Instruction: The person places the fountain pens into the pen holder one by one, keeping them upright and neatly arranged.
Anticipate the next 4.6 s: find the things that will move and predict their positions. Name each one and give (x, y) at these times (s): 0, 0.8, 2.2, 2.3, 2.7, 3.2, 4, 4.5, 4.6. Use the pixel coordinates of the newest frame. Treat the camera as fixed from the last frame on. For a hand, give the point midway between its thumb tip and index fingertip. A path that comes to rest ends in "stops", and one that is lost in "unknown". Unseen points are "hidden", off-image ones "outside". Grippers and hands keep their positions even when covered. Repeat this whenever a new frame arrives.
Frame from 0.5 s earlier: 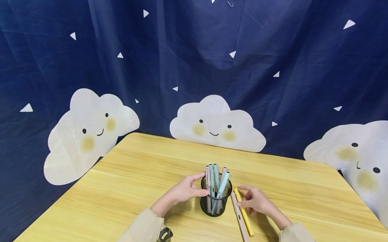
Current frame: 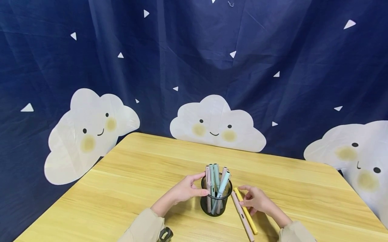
yellow fountain pen: (246, 210) (247, 210) (248, 198) (248, 197) (246, 194) (245, 186) (242, 177) (241, 174) (239, 174)
right hand: (238, 197) (240, 195) (246, 186) (246, 185) (246, 179) (243, 174) (246, 168) stops

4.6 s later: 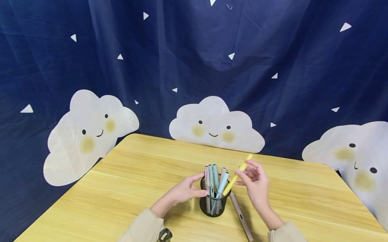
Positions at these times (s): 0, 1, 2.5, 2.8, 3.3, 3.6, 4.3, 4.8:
yellow fountain pen: (238, 175) (227, 185) (226, 188) (223, 191) stops
right hand: (242, 169) (229, 173) (228, 173) (225, 177) (227, 175) (229, 175) (231, 186) (231, 192)

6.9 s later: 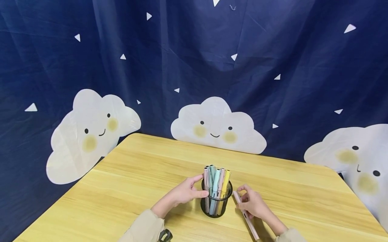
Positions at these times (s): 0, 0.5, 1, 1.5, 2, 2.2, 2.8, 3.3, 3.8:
pale pink fountain pen: (246, 215) (245, 208) (244, 198) (241, 187) (237, 176) (234, 177) (228, 185) (225, 192) (225, 193)
right hand: (236, 200) (237, 194) (239, 184) (242, 173) (246, 168) (243, 170) (232, 173) (228, 178) (234, 178)

